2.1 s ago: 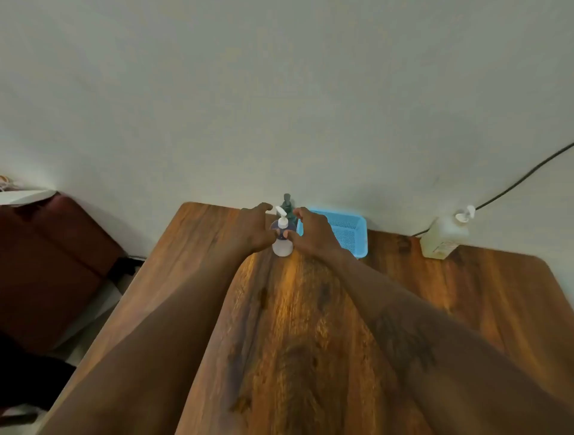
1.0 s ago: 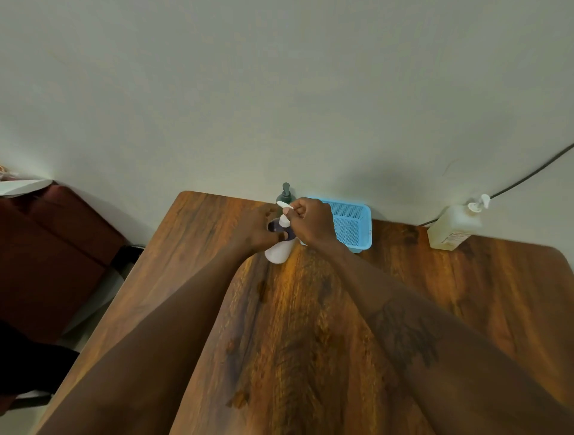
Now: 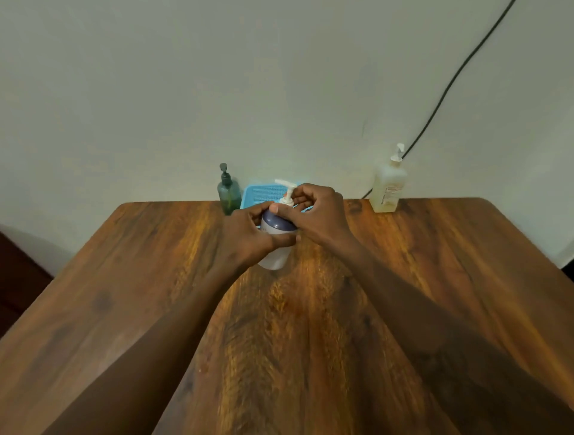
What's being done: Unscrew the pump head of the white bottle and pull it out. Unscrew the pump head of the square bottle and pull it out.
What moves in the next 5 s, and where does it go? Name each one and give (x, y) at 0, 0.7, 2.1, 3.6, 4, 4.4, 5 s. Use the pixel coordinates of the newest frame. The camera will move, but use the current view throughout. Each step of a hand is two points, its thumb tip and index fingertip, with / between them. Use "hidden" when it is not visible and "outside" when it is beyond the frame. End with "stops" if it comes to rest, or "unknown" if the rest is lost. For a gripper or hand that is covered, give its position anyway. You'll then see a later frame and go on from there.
white bottle with purple top: (277, 240) (279, 292) (254, 304) (227, 300) (228, 309) (229, 319) (227, 326)
white pump head with straight tube: (287, 196) (283, 238) (270, 256) (295, 254) (278, 308) (273, 329) (270, 335)
left hand: (298, 236)/(282, 207) (286, 293)/(280, 255) (271, 311)/(262, 272) (241, 305)/(219, 267) (241, 316)/(216, 273) (240, 333)/(222, 284) (239, 343)/(220, 283)
right hand: (273, 206)/(289, 201) (273, 254)/(271, 246) (245, 278)/(265, 239) (285, 267)/(291, 253) (269, 313)/(282, 313) (265, 338)/(274, 338) (257, 338)/(272, 338)

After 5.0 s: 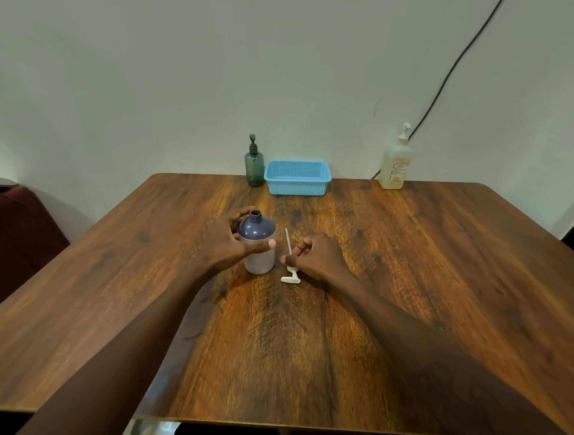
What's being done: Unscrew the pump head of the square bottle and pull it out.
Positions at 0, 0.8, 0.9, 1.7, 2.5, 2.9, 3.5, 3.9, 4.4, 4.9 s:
square translucent labeled bottle: (396, 165) (396, 165) (396, 165) (396, 165) (387, 178) (358, 200) (340, 221) stops
white pump head with curved tube: (404, 135) (404, 135) (404, 135) (404, 135) (396, 141) (368, 151) (351, 161) (349, 163) (354, 166) (355, 164)
left hand: (273, 243)/(255, 208) (323, 182)/(306, 151) (337, 175)/(320, 146) (401, 156)/(386, 135) (398, 168)/(392, 154) (368, 189)/(359, 178) (350, 208)/(343, 192) (353, 209)/(344, 193) stops
right hand: (283, 258)/(295, 261) (320, 184)/(338, 173) (333, 175)/(351, 165) (399, 142)/(415, 138) (386, 145)/(396, 140) (359, 158)/(364, 149) (344, 169)/(340, 162) (349, 168)/(343, 165) (341, 175)/(345, 149) (343, 169)/(352, 163)

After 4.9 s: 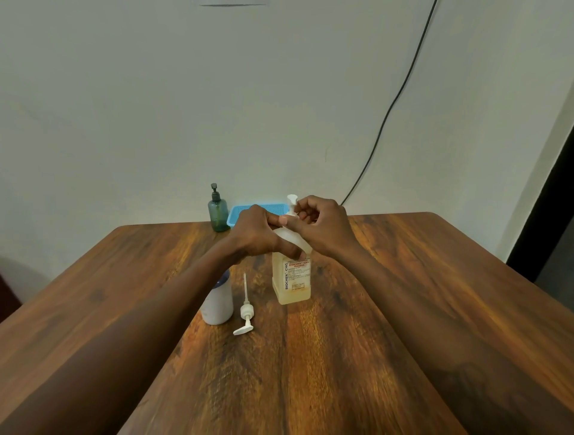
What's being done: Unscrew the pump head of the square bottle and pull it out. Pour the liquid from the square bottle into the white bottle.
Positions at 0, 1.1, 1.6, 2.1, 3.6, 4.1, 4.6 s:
square translucent labeled bottle: (291, 266) (293, 266) (288, 269) (286, 267) (298, 279) stops
white pump head with curved tube: (292, 211) (293, 213) (311, 187) (334, 178) (322, 301) stops
left hand: (300, 253)/(288, 237) (302, 257)/(290, 240) (296, 258)/(284, 241) (295, 258)/(280, 240) (296, 272)/(295, 240) (232, 274)/(229, 233) (220, 303)/(217, 262)
right hand: (283, 215)/(293, 209) (284, 218)/(293, 209) (314, 182)/(315, 176) (334, 178)/(339, 168) (330, 291)/(319, 288) (294, 269)/(307, 234) (284, 281)/(298, 248)

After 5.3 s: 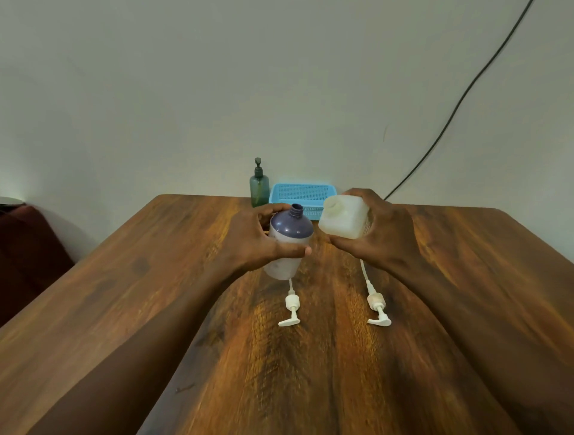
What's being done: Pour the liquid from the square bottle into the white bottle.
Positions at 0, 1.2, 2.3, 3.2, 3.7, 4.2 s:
white bottle with purple top: (288, 244) (307, 252) (305, 256) (304, 259) stops
square translucent labeled bottle: (344, 219) (353, 211) (351, 212) stops
left hand: (310, 250)/(297, 210) (330, 257)/(317, 209) (324, 261)/(314, 218) (324, 264)/(315, 223) (323, 267)/(314, 226) (323, 269)/(313, 227)
right hand: (328, 233)/(349, 193) (348, 223)/(354, 185) stops

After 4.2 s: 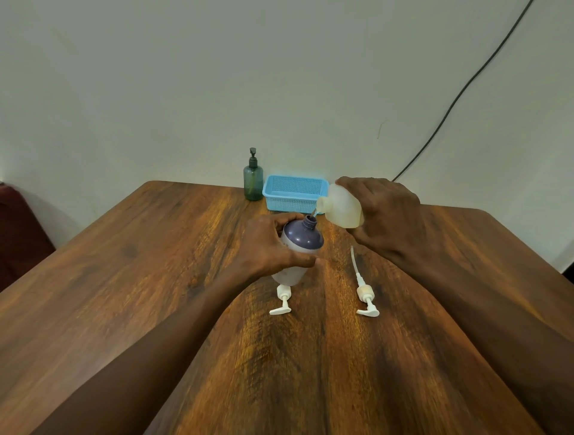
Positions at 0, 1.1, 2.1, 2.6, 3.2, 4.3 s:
white bottle with purple top: (297, 251) (298, 254) (298, 256) (298, 257) (291, 258) (260, 260)
square translucent labeled bottle: (345, 207) (345, 210) (345, 211) (342, 215) (343, 245) (338, 269)
left hand: (316, 259)/(308, 217) (318, 262)/(311, 220) (319, 264)/(311, 222) (319, 264)/(310, 223) (310, 267)/(301, 225) (277, 266)/(262, 226)
right hand: (344, 219)/(347, 181) (347, 222)/(349, 183) (348, 224)/(348, 185) (340, 230)/(342, 192) (324, 245)/(347, 210) (306, 247)/(303, 226)

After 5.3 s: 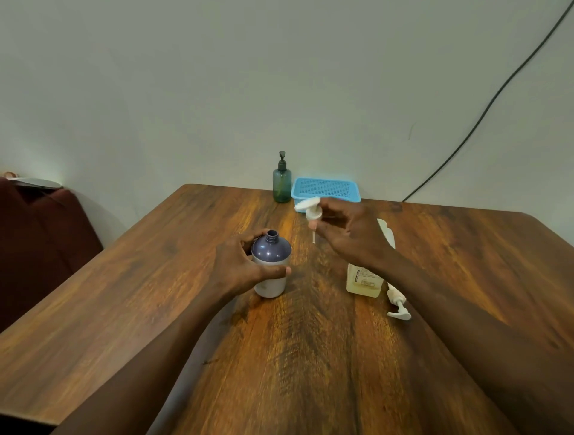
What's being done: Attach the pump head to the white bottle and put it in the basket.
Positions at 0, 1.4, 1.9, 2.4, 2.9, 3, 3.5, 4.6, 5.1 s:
white bottle with purple top: (271, 265) (303, 245) (305, 243) (304, 241) (306, 243) (305, 244) (302, 251) (307, 195) (312, 163)
white pump head with straight tube: (313, 213) (312, 199) (317, 201) (314, 204) (315, 203) (313, 204) (307, 213) (313, 160) (317, 133)
left hand: (287, 268)/(270, 232) (323, 246)/(311, 205) (328, 248)/(313, 207) (328, 245)/(311, 206) (326, 246)/(310, 206) (327, 246)/(307, 208) (313, 258)/(312, 224) (325, 195)/(314, 173) (326, 166)/(316, 150)
right hand: (313, 223)/(309, 204) (303, 214)/(312, 197) (306, 211)/(323, 180) (299, 212)/(318, 191) (307, 219)/(309, 185) (302, 220)/(309, 187) (305, 203)/(294, 188) (308, 170)/(315, 158) (313, 143)/(315, 143)

